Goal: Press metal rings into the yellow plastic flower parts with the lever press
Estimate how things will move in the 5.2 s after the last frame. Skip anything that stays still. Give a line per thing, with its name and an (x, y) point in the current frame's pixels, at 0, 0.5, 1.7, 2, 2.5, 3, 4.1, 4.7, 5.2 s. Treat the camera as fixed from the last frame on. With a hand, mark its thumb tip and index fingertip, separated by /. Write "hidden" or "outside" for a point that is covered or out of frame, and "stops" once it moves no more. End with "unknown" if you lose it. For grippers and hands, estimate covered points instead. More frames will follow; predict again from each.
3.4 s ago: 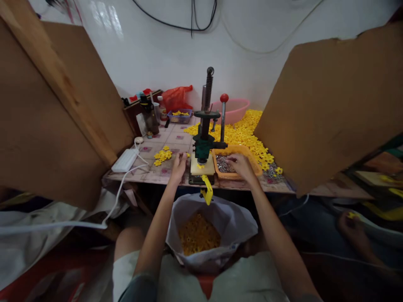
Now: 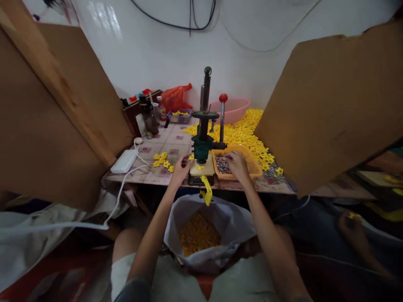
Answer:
press lever with red knob: (222, 119) (222, 119) (236, 141) (221, 118) (221, 118) (221, 118) (223, 117) (222, 120) (222, 120)
yellow plastic flower: (191, 157) (198, 166) (199, 166) (199, 166) (199, 166) (202, 168) hidden hidden hidden
yellow plastic flower: (171, 169) (171, 169) (171, 169) (170, 167) (184, 155) (195, 162) (199, 165) stops
left hand: (193, 159)/(192, 155) (199, 170)/(197, 165) (178, 156)/(181, 156) (176, 168)/(172, 164) (185, 157)/(182, 158) (197, 166)/(197, 161) (198, 168)/(198, 162) (165, 160)/(161, 159) (173, 166)/(173, 163)
right hand: (223, 158)/(221, 159) (206, 167)/(205, 170) (255, 119)/(231, 133) (227, 150)/(226, 152) (224, 172)/(222, 175) (208, 167)/(207, 171) (231, 89)/(219, 99) unknown

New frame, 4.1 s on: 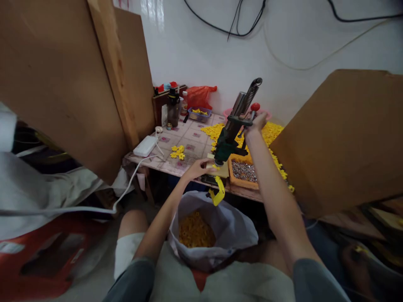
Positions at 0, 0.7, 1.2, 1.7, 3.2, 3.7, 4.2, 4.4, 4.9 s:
press lever with red knob: (250, 126) (249, 129) (249, 129) (249, 129) (264, 126) (248, 129) stops
yellow plastic flower: hidden hidden (182, 155) (207, 155) (216, 169) stops
left hand: (215, 169)/(214, 163) (184, 155)/(180, 153) (189, 161)/(188, 158) (210, 158)/(206, 153) (206, 154)/(206, 149) (189, 151)/(188, 149) (200, 155)/(198, 154) (203, 161)/(200, 163) (202, 157)/(199, 158)

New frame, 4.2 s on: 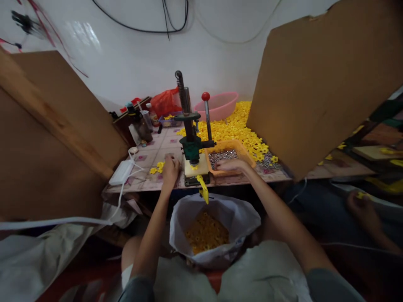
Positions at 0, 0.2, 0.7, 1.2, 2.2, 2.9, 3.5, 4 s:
yellow plastic flower: (195, 168) (195, 168) (195, 168) (195, 168) (182, 202) hidden hidden hidden
yellow plastic flower: hidden hidden (175, 161) (178, 160) (191, 168) (194, 166) stops
left hand: (176, 160)/(176, 159) (181, 165)/(181, 167) (178, 162)/(176, 163) (181, 160)/(181, 158) (191, 173)/(193, 167) (194, 170)/(193, 164) (170, 162)/(170, 161) (172, 170)/(170, 169)

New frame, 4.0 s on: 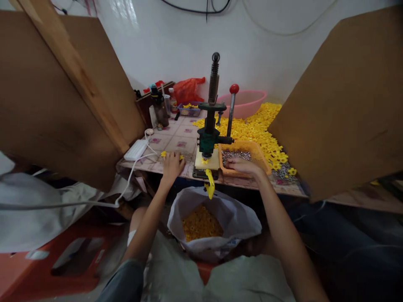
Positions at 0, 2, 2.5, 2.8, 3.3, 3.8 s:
press lever with red knob: (231, 113) (248, 112) (232, 113) stops
yellow plastic flower: (181, 157) (207, 161) stops
yellow plastic flower: hidden hidden (187, 160) (195, 151) (200, 152) (201, 156)
left hand: (183, 158)/(181, 157) (196, 154)/(196, 150) (189, 163)/(187, 162) (192, 148)/(190, 152) (200, 157)/(200, 152) (202, 159)/(201, 156)
right hand: (225, 164)/(226, 168) (255, 98)/(238, 116) (226, 164)/(230, 170) unknown

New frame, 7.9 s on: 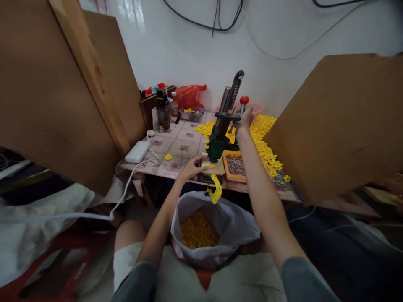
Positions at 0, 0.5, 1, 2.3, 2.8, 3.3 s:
press lever with red knob: (241, 120) (239, 123) (239, 123) (239, 123) (259, 142) (239, 120)
yellow plastic flower: (168, 157) hidden hidden (207, 165) (210, 165) (210, 173)
left hand: (209, 165)/(208, 159) (173, 157)/(169, 154) unknown
right hand: (255, 96)/(237, 108) (239, 156)/(237, 158) (224, 171)/(227, 173) (223, 161)/(221, 153) (263, 114)/(240, 116) (233, 162)/(237, 162)

